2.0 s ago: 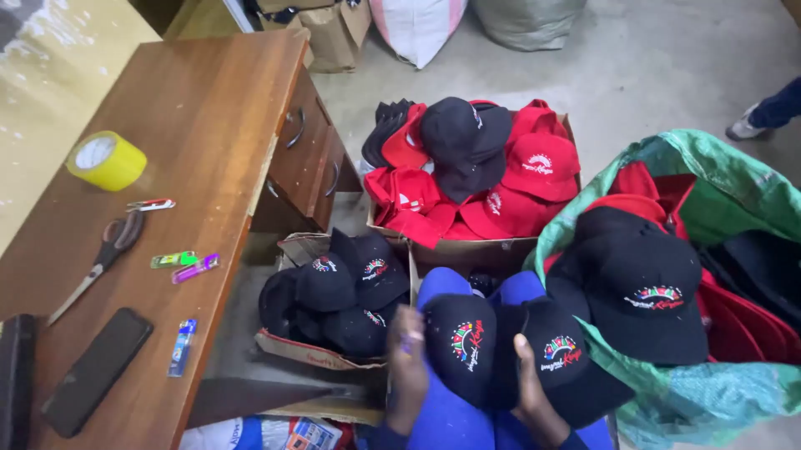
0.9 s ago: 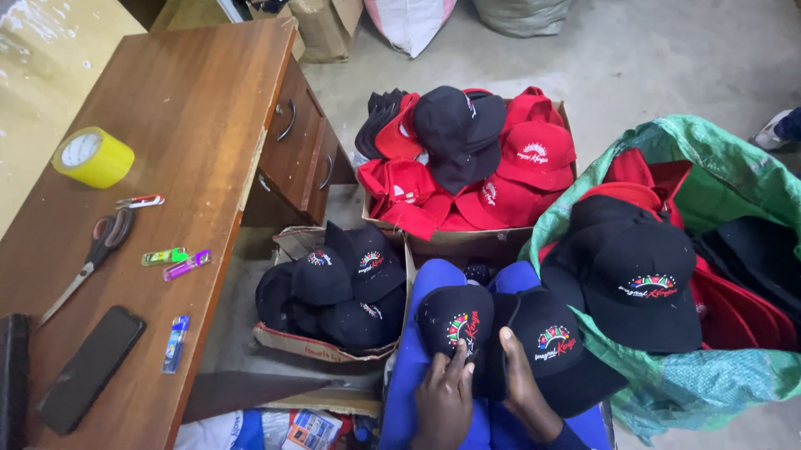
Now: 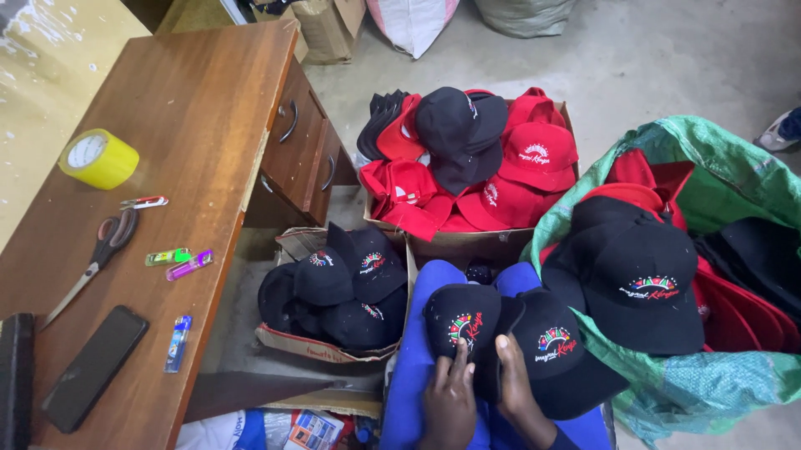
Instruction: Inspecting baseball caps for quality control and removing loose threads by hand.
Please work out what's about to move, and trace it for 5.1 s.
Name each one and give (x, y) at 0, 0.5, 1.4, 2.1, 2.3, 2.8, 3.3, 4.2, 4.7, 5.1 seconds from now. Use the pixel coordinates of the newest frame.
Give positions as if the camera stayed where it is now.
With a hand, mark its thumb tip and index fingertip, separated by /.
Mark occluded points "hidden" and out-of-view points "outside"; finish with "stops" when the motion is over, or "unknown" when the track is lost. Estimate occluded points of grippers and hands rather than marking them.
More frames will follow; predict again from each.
black embroidered baseball cap: (469, 334) (474, 337) (471, 337) (472, 336) (472, 337) (471, 336) (471, 331) (458, 335) (450, 337) (448, 341)
left hand: (470, 371)/(464, 342) (466, 370)/(467, 343) (469, 371)/(468, 345) (468, 368)/(467, 344) (464, 371)/(468, 345) (460, 368)/(467, 339) (451, 360)/(455, 332) (434, 358)/(448, 344) (429, 360)/(444, 348) (426, 363)/(442, 348)
right hand: (503, 341)/(485, 339) (507, 342)/(488, 336) (518, 346)/(503, 331) (515, 344)/(488, 332) (513, 346)/(493, 330) (504, 356)/(496, 333) (497, 379)/(492, 336) (495, 375)/(483, 333) (486, 385)/(473, 334) (484, 386)/(471, 335)

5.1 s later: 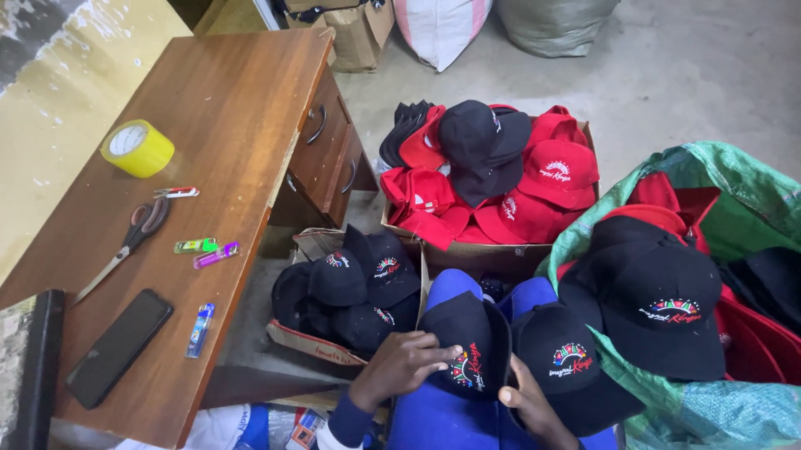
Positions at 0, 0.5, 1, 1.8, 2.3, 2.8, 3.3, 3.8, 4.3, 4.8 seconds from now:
black embroidered baseball cap: (466, 345) (465, 346) (465, 344) (461, 349) (371, 321) (390, 328) stops
black embroidered baseball cap: (573, 368) (573, 368) (573, 368) (573, 368) (573, 368) (576, 359) (554, 346) (504, 348) (492, 349) (486, 353)
small purple thread snips: hidden hidden hidden (397, 335) (327, 306) (513, 304) (469, 332) (461, 341) (452, 352) (442, 364)
left hand: (442, 365)/(459, 352) (438, 363)/(459, 350) (445, 358)/(458, 336) (410, 326)/(416, 321) (335, 305)/(328, 293) (522, 306)/(526, 307) (479, 330)/(487, 329) (446, 330)/(445, 307) (460, 355)/(446, 319) (451, 380)/(459, 355)

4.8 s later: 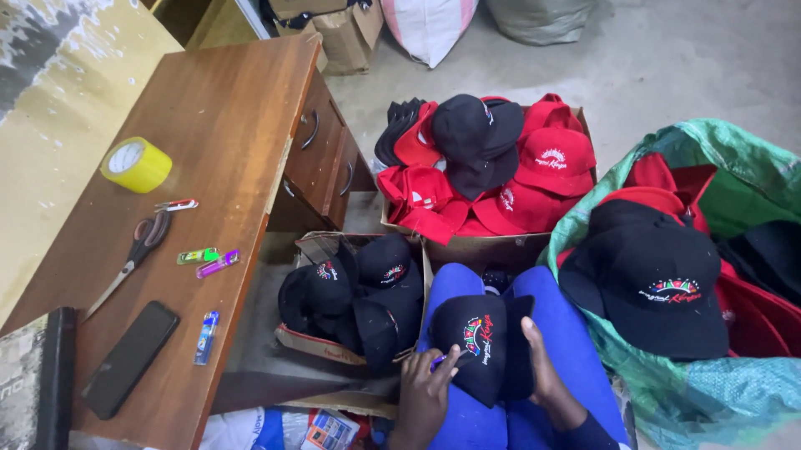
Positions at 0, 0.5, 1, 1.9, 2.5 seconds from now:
small purple thread snips: (442, 360) (452, 375) (462, 369) (459, 367) hidden
right hand: (529, 326)/(513, 319) (515, 359)/(521, 322) (511, 363)/(521, 324) (526, 347)/(526, 322) (532, 329)/(517, 322)

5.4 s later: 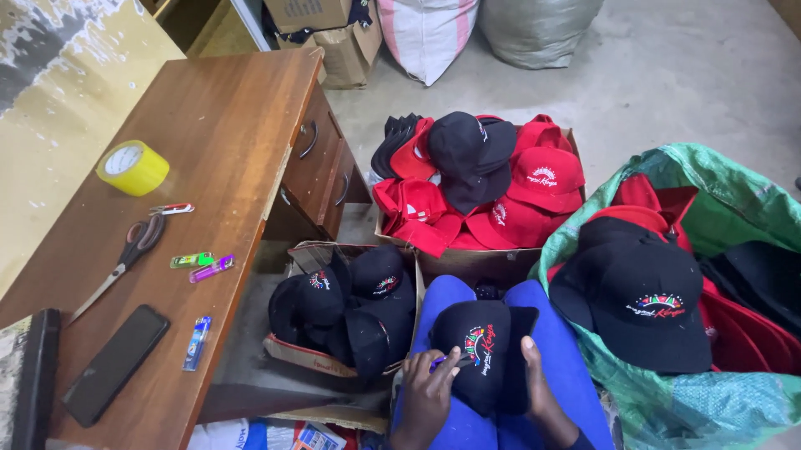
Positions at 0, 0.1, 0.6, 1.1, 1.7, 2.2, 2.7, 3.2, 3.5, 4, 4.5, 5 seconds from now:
right hand: (524, 426)/(498, 408) (523, 409)/(497, 392) (523, 346)/(498, 331) (512, 353)/(506, 331) (517, 354)/(504, 337) (523, 364)/(516, 340) (527, 352)/(509, 339) (532, 340)/(505, 334) (530, 345)/(503, 342) (527, 349)/(503, 342) (516, 359)/(497, 346) (514, 362)/(495, 343)

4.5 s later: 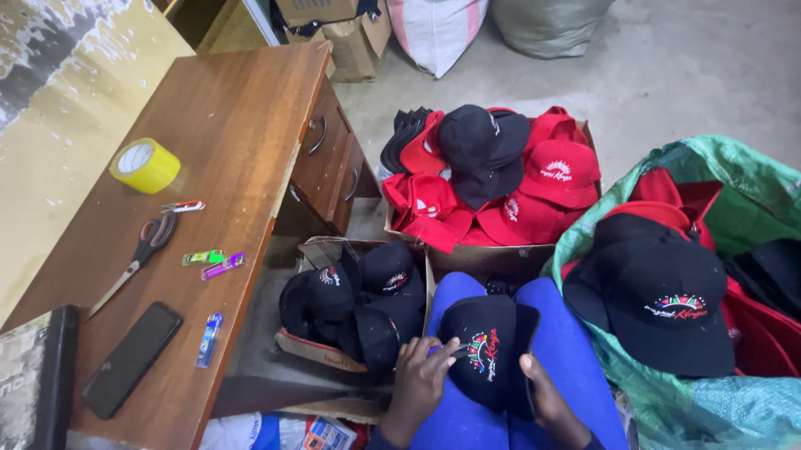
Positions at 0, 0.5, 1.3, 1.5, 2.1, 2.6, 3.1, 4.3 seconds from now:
left hand: (448, 362)/(457, 341) (450, 362)/(453, 340) (452, 361)/(460, 341) (454, 363)/(458, 342) (462, 370)/(465, 348) (461, 367)/(471, 350) (455, 368)/(462, 344) (451, 368)/(460, 347)

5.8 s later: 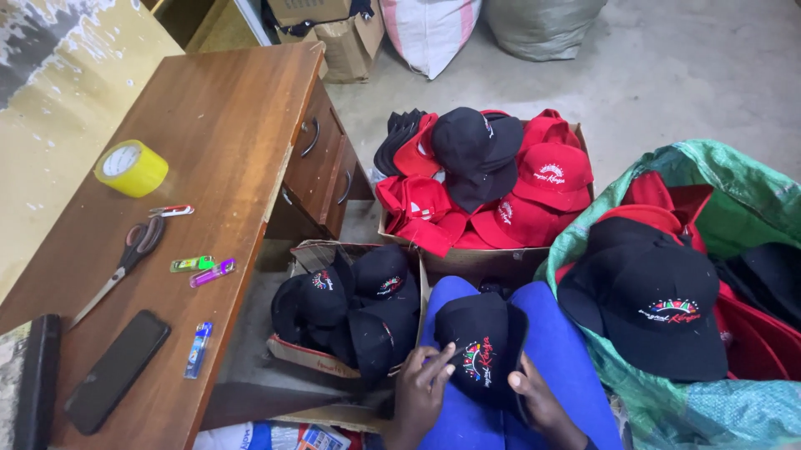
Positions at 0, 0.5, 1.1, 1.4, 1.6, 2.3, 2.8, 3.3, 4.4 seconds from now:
right hand: (510, 378)/(499, 340) (513, 375)/(501, 341) (510, 381)/(494, 344) (508, 380)/(490, 340) (508, 383)/(494, 341) (508, 387)/(490, 344) stops

